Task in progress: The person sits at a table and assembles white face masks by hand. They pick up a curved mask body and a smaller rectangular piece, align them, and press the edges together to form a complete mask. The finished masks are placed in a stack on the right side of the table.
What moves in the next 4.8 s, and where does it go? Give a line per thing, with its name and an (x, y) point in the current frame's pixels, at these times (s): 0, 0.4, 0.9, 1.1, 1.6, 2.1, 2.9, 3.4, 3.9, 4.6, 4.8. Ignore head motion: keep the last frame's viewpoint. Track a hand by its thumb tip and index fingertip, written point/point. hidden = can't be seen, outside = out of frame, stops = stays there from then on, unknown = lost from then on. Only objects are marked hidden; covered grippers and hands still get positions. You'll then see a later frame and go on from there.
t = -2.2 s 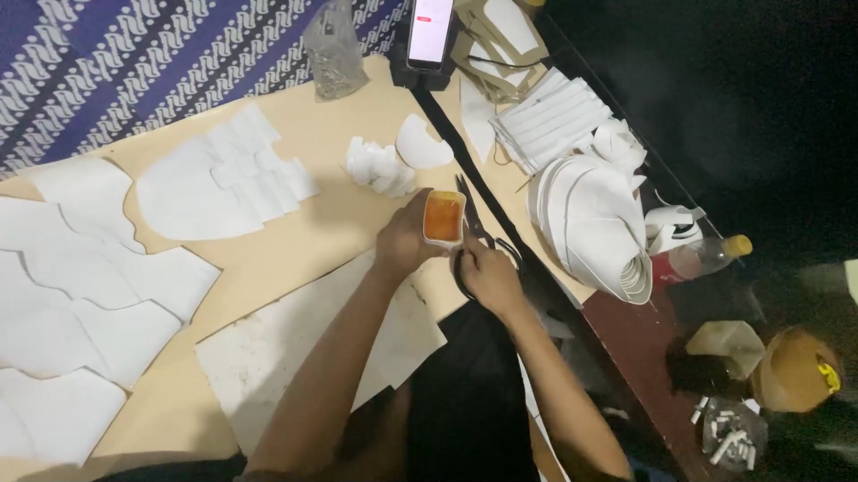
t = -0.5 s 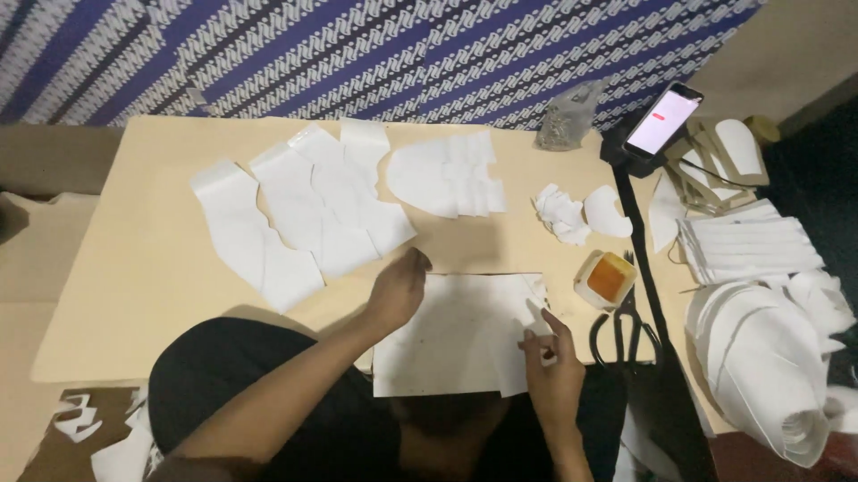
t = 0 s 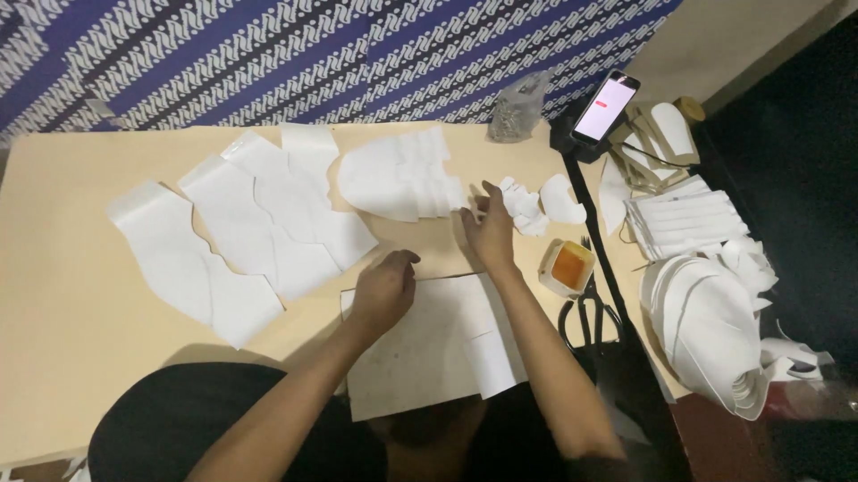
small white square card: (495, 363) (495, 363) (495, 363) (495, 363) (487, 356) (575, 270) stops
left hand: (407, 276)/(415, 262) (407, 274)/(419, 259) (461, 339)/(457, 320) (470, 368)/(468, 327) (478, 367)/(480, 341) (455, 323)/(459, 308) (453, 323)/(460, 309) (453, 324)/(460, 311) (452, 324)/(460, 309) (295, 189)/(301, 184) (307, 160)/(268, 132)
right hand: (464, 211)/(486, 184) (497, 235)/(521, 208) (553, 354)/(572, 339) (516, 359)/(557, 326) (492, 375)/(531, 338) (590, 287)/(615, 276) (564, 296)/(616, 248) (564, 306)/(593, 240) (534, 241)/(568, 216) (543, 269)/(575, 238) (500, 335)/(519, 302)

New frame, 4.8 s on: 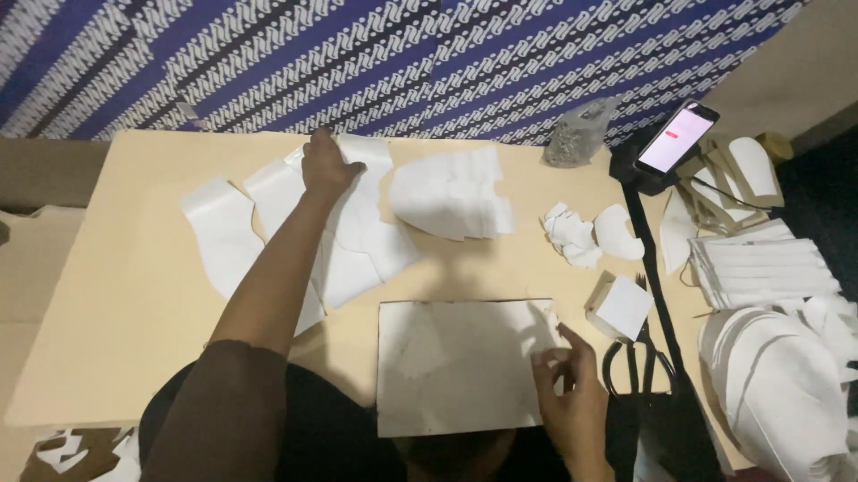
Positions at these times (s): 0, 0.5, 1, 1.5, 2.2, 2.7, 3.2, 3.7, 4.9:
long white wavy-edged panel: (367, 204) (368, 195) (395, 72) (482, 349) (453, 352) stops
long white wavy-edged panel: (275, 194) (275, 194) (275, 194) (275, 194) (320, 206) (288, 115) outside (206, 126) (285, 257)
long white wavy-edged panel: (342, 254) (342, 254) (342, 254) (342, 254) (342, 254) (305, 178) (365, 201) stops
left hand: (362, 167)/(331, 138) (344, 127)/(336, 136) outside (421, 286)/(420, 312) (345, 235)/(325, 241) (269, 87)/(267, 69) (168, 6)/outside (219, 82)/(195, 68) (295, 188)/(268, 173)
right hand: (538, 361)/(561, 329) (551, 388)/(570, 354) (563, 399)/(580, 364) (542, 384)/(557, 334) (554, 358)/(535, 337) (569, 356)/(544, 342) (548, 353)/(546, 323) (560, 361)/(561, 331) (568, 382)/(577, 339)

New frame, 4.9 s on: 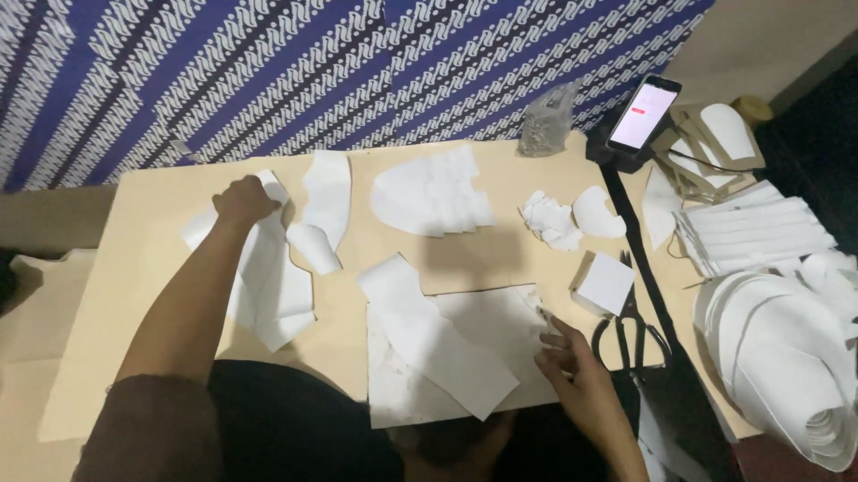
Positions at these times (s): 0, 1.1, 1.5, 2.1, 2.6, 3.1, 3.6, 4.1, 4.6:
long white wavy-edged panel: (432, 337) (432, 337) (432, 337) (432, 337) (419, 324) (434, 326) (460, 371) (457, 367) (459, 378)
long white wavy-edged panel: (272, 268) (265, 249) stops
white U-shaped stitched piece: (456, 191) (456, 191) (446, 195) (594, 258) (682, 327) (680, 320) (620, 282) (578, 286) (583, 295)
left hand: (281, 204)/(255, 193) (493, 230)/(487, 187) (465, 223)/(480, 199) (566, 342)/(570, 334) (474, 392)/(497, 348) (521, 359)/(517, 333) (518, 334)/(508, 344) (494, 332)/(493, 361) (494, 347)/(516, 362)
right hand: (540, 357)/(550, 316) (582, 371)/(592, 345) (585, 369)/(592, 343) (694, 354)/(577, 316) (667, 367)/(656, 357) (663, 371)/(656, 359) (560, 343)/(600, 310) (538, 346)/(562, 330) (541, 361)/(567, 345)

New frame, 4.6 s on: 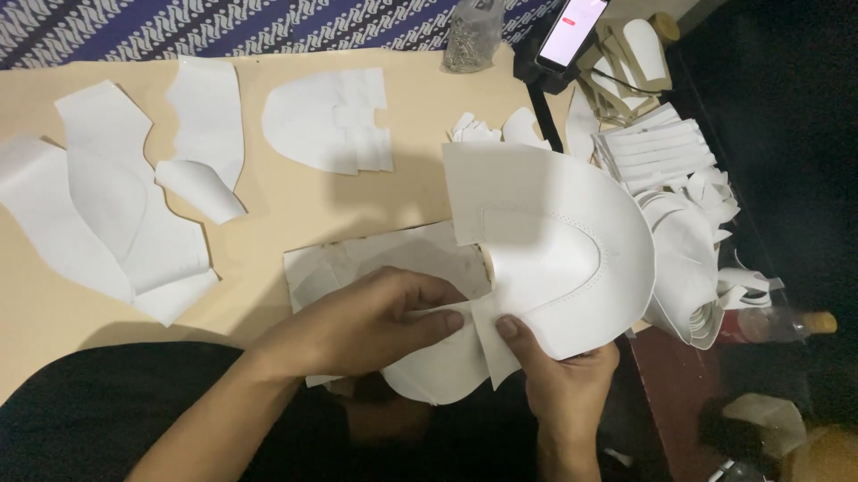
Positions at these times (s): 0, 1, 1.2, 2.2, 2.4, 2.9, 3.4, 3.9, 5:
long white wavy-edged panel: (422, 351) (429, 361) (433, 366) (432, 354) (434, 348) (407, 319) (431, 345) (349, 295) (372, 325)
white U-shaped stitched piece: (556, 248) (563, 254) (522, 247) (519, 223) (505, 212) (428, 219) (484, 227) (525, 322) (505, 437)
left hand: (464, 316)/(484, 325) (476, 304)/(458, 341) (476, 297)/(474, 311) (483, 307)/(481, 294) (479, 305)/(473, 295) (457, 272)/(452, 259) (475, 298)/(437, 314) (476, 356)/(443, 355) (374, 288)/(341, 169)
right hand: (505, 317)/(528, 296) (499, 325)/(538, 288) (492, 305)/(526, 247) (496, 318)/(512, 252) (487, 329)/(511, 269) (502, 329)/(553, 244) (475, 323)/(489, 271) (741, 342)/(596, 217) (492, 423)/(477, 380)

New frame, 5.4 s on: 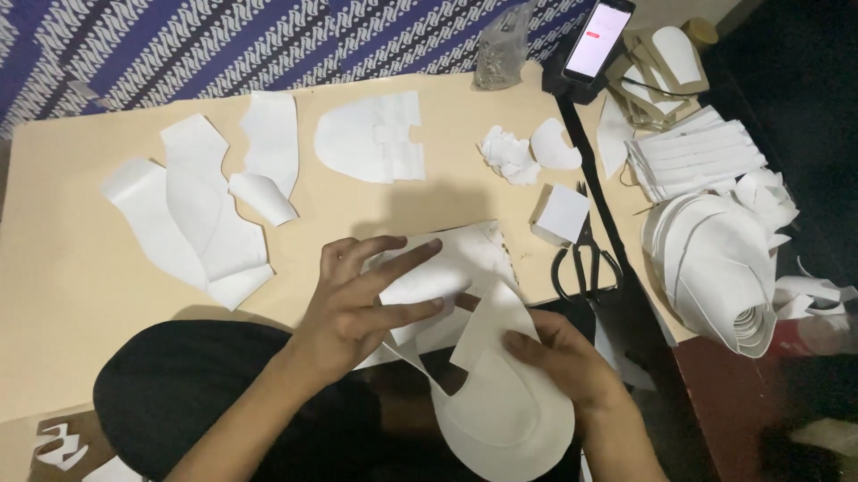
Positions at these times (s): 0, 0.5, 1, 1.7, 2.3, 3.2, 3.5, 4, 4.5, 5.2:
long white wavy-edged panel: (422, 281) (435, 281) (430, 243) (453, 266) (455, 269) (458, 273) (461, 280) (478, 291) (467, 290) (494, 263)
white U-shaped stitched piece: (503, 395) (505, 378) (494, 373) (481, 395) (483, 397) (463, 397) (443, 409) (434, 393) (429, 387) (436, 335)
left hand: (413, 296)/(449, 302) (358, 285)/(398, 247) (424, 287)/(440, 252) (441, 336)/(471, 290) (460, 355)/(474, 288) (450, 355)/(473, 300) (474, 368)/(475, 305) (455, 344)/(429, 246) (446, 339)/(436, 340) (423, 320)/(434, 305)
right hand: (506, 337)/(483, 327) (501, 328)/(489, 326) (496, 340)/(502, 318) (497, 353)/(509, 330) (499, 350)/(507, 332) (510, 350)/(509, 354) (492, 353)/(515, 321) (482, 345)/(492, 312) (449, 345)/(458, 314) (506, 438)/(473, 329)

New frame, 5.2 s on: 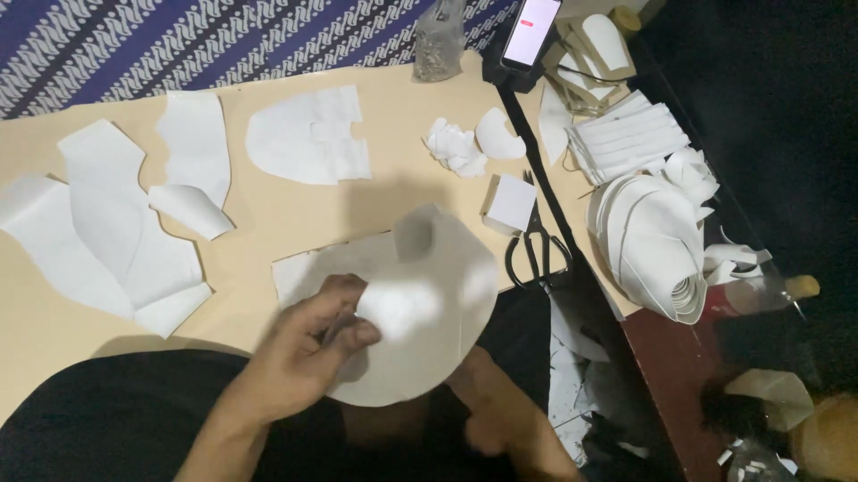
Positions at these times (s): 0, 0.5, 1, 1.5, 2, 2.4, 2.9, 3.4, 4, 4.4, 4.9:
long white wavy-edged panel: (442, 261) (431, 405) (400, 416) (400, 422) (408, 427) (390, 364) (396, 348) (403, 346) (396, 364) (418, 325) (505, 335)
white U-shaped stitched piece: (389, 341) (417, 244) (406, 288) (410, 311) (406, 282) (383, 239) (392, 237) (409, 237) (391, 252) (357, 250) (460, 261)
left hand: (374, 328)/(385, 310) (287, 308)/(281, 240) (374, 373)/(378, 324) (385, 387)/(384, 346) (355, 325)/(382, 331) (365, 295)/(368, 271) (358, 290)/(363, 274) (341, 292)/(337, 289) (359, 316)/(371, 274) (336, 279)/(367, 270) (405, 284)/(431, 279)
right hand: (468, 439)/(427, 330) (455, 326)/(430, 289) (443, 349)/(439, 309) (434, 382)/(436, 315) (448, 305)/(436, 300) (406, 287)/(405, 265) (419, 285)/(413, 248) (437, 285)/(431, 245) (413, 314)/(410, 274) (488, 292)/(478, 251) (526, 316)/(525, 309)

